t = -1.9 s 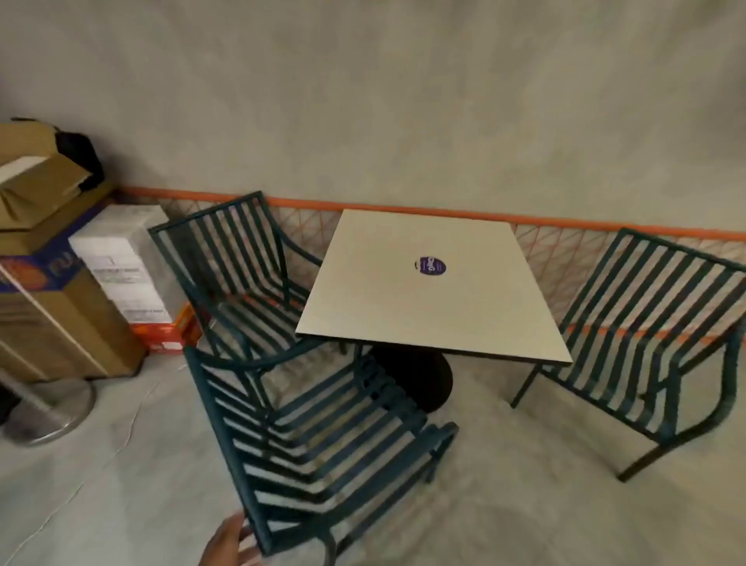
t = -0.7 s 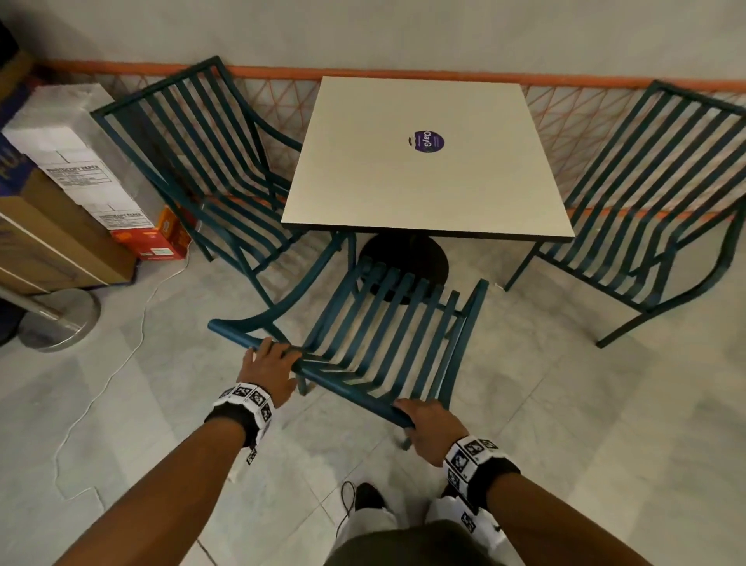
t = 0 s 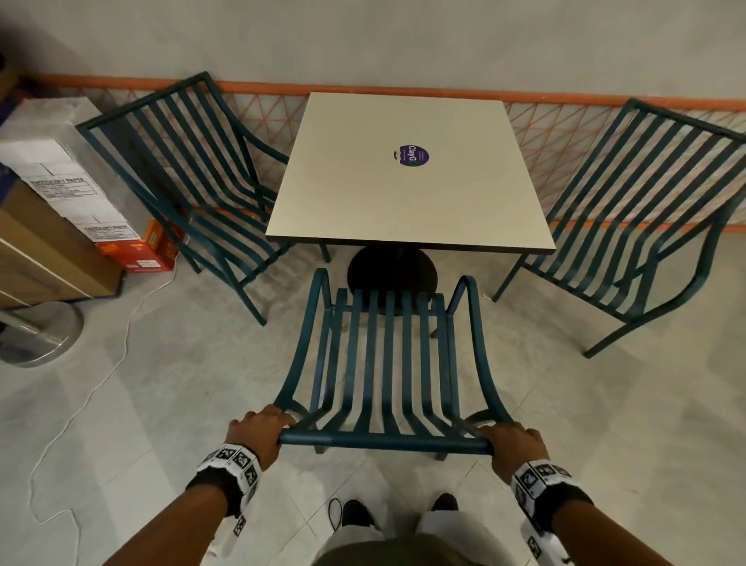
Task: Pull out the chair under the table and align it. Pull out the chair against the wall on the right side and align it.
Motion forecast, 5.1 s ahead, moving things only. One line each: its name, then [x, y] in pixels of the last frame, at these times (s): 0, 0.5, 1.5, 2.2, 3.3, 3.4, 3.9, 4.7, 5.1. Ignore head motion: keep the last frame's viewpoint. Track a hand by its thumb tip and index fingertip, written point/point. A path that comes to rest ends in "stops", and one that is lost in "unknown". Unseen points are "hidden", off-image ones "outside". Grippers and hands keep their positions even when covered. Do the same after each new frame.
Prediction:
dark green slatted metal armchair: [388, 373] [395, 340] [399, 323] [398, 318] [391, 335] [387, 346] [398, 359] stops
left hand: [278, 439]/[294, 421] [298, 392]/[306, 380] [331, 361]/[332, 344] [347, 343]/[335, 338] [432, 368]/[402, 358] [433, 384]/[403, 373] [536, 389]/[524, 355] [656, 256]/[643, 257] [694, 296]/[671, 298]
right hand: [496, 449]/[471, 430] [499, 399]/[477, 385] [501, 358]/[488, 345] [489, 341]/[485, 323] [524, 361]/[510, 355] [531, 374]/[514, 365] [622, 325]/[607, 324] outside/[739, 249] [739, 257]/[717, 253]

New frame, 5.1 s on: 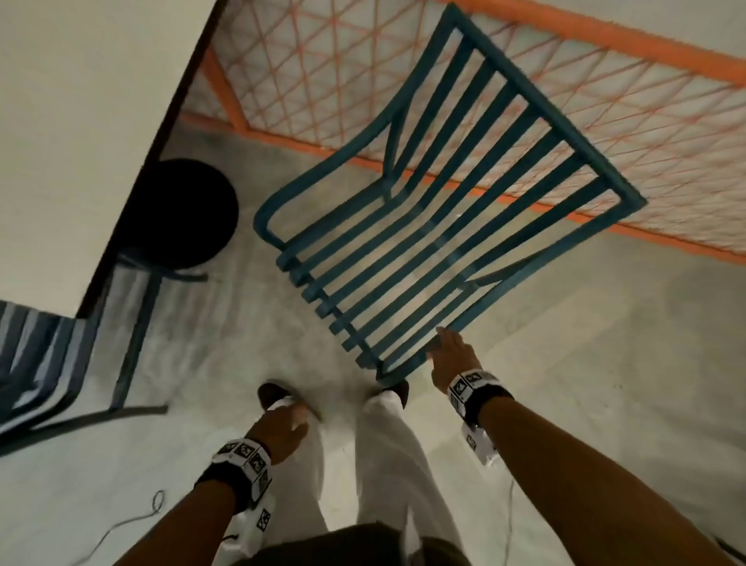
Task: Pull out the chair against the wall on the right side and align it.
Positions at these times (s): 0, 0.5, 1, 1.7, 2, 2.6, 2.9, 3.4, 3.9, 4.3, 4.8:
dark green slatted metal armchair: [431, 228] [429, 234] [378, 245] [361, 236] [335, 232] [320, 232] [320, 235] [325, 235] [314, 227] [306, 221] [303, 234]
left hand: [305, 423]/[303, 404] [294, 461]/[298, 455] [216, 430]/[222, 422] [240, 338]/[247, 337] [176, 314]/[182, 298] [221, 365]/[230, 353] [331, 319]/[339, 307] [433, 332]/[411, 307] [404, 321]/[391, 308] [394, 325]/[378, 312] [263, 417]/[262, 407]
right hand: [440, 367]/[431, 345] [411, 365]/[419, 342] [254, 342]/[272, 334] [418, 292]/[426, 271] [386, 312]/[388, 292] [396, 277]/[391, 248] [412, 283]/[404, 243] [414, 260]/[422, 217] [397, 241]/[406, 202] [395, 242]/[403, 203] [393, 256]/[402, 210]

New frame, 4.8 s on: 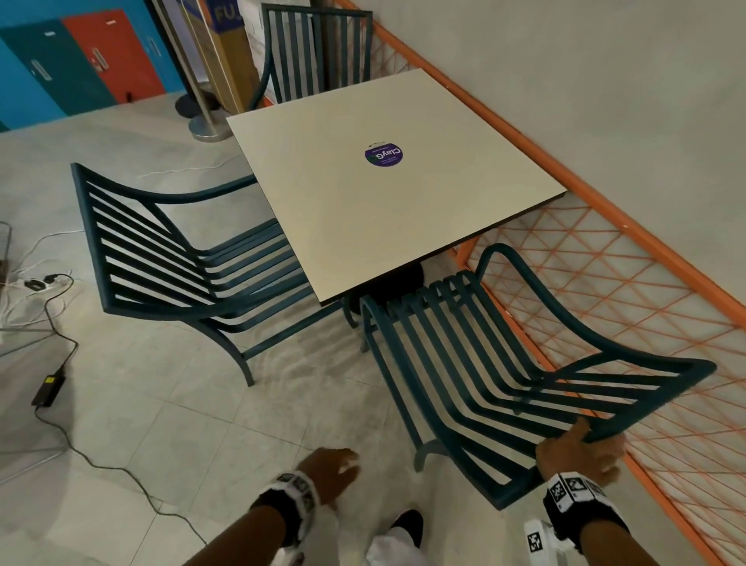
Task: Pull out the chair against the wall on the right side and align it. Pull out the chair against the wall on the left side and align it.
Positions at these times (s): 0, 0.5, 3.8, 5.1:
dark green slatted metal armchair: [507, 379] [623, 485] stops
dark green slatted metal armchair: [315, 53] [315, 53] [315, 53] [304, 67]

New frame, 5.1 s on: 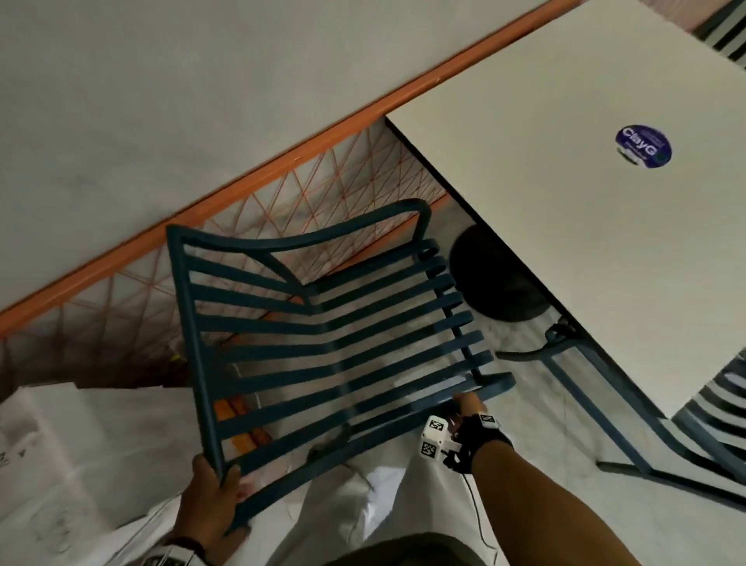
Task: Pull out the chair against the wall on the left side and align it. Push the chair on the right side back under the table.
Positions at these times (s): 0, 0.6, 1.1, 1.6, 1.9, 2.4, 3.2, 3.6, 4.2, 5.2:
dark green slatted metal armchair: [694, 438] [694, 438] [694, 438] [694, 438] [694, 438] [694, 438] [694, 438] outside outside [725, 362]
dark green slatted metal armchair: [332, 350] [348, 355] [342, 363] [343, 368] [357, 371] stops
left hand: [236, 467]/[220, 464] [304, 482]/[281, 474] [300, 522]/[270, 500] [301, 509]/[264, 499] [371, 561]/[355, 550] outside outside outside outside outside
right hand: [457, 396]/[450, 406] [470, 379]/[468, 383] [496, 372]/[513, 367] [620, 474]/[615, 452] outside outside outside outside outside outside

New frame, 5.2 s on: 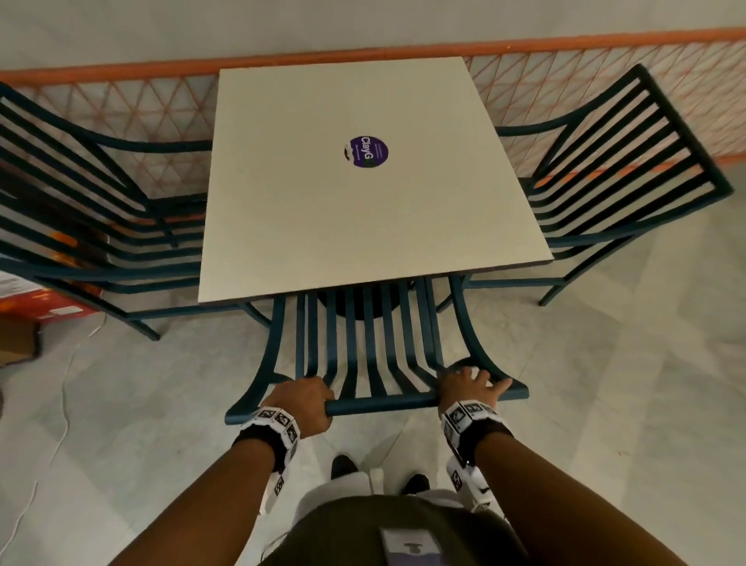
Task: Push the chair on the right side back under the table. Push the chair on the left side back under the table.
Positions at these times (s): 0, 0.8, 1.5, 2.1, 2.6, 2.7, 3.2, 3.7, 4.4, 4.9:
dark green slatted metal armchair: [606, 187] [606, 187] [606, 187] [606, 187] [584, 170] [580, 171] [568, 181] [550, 181] [536, 187] [539, 191]
left hand: [328, 417]/[323, 420] [341, 426]/[343, 395] [617, 382]/[596, 360] [642, 271]/[628, 262] [689, 170]/[673, 169] [710, 154]/[692, 153] [731, 161]/[699, 137] [706, 161]/[688, 161] [687, 153]/[672, 157] [679, 200]/[661, 208]
right hand: [442, 404]/[448, 379] [442, 401]/[445, 355] [666, 384]/[639, 371] [720, 257]/[701, 252] [741, 134]/[727, 127] [731, 129]/[721, 122] [690, 133]/[684, 121] [681, 130]/[671, 115] [659, 126]/[650, 112] [648, 178]/[633, 160]

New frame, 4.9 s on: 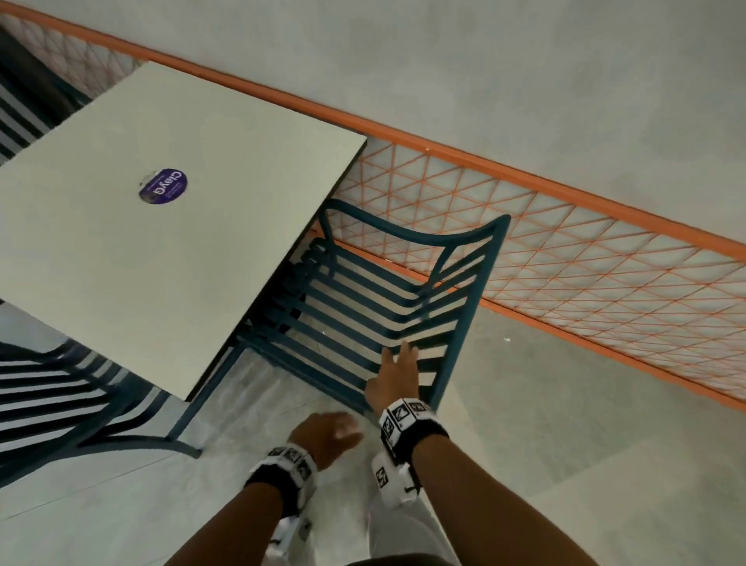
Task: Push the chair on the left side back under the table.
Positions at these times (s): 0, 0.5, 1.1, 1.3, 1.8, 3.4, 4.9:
dark green slatted metal armchair: [29, 99] [29, 99] [29, 99] [29, 99] [29, 99] [29, 99] [28, 136]

